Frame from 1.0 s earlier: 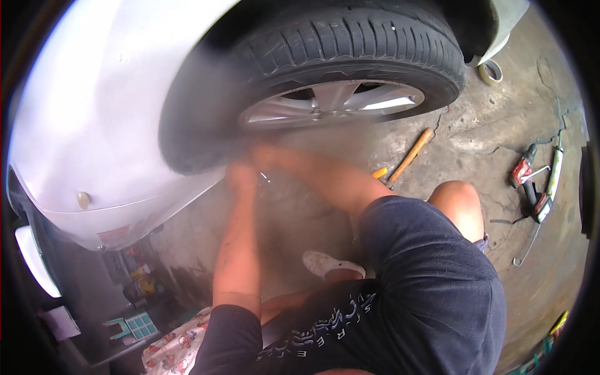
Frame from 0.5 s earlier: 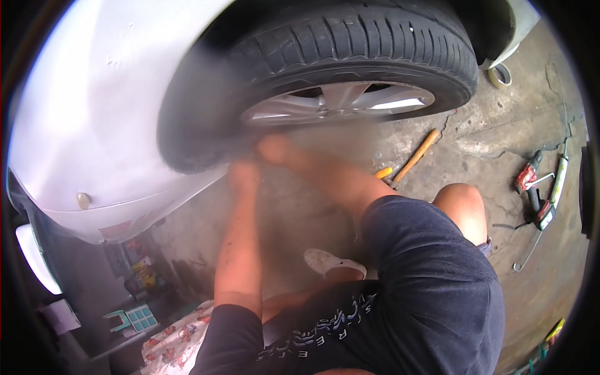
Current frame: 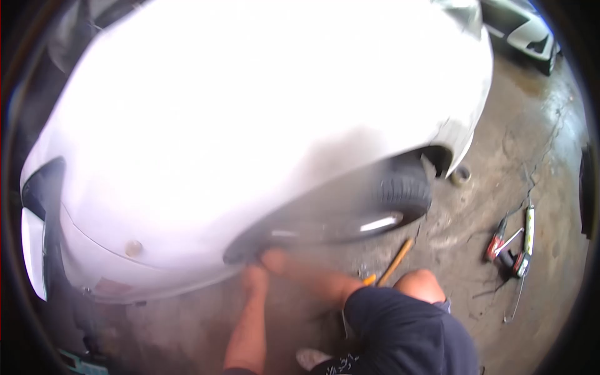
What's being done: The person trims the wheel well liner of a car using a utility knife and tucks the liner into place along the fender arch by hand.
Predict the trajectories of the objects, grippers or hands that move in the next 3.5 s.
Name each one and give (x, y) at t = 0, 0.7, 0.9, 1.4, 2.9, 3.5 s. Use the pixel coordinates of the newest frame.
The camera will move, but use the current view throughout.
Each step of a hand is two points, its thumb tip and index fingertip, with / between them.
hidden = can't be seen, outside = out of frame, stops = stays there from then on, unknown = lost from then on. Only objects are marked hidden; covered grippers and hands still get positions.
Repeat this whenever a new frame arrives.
right hand: (261, 252)/(264, 252) (270, 268)/(271, 263) (268, 261)/(266, 258) (274, 258)/(270, 256) (264, 255)/(268, 256) (267, 259)/(269, 264)

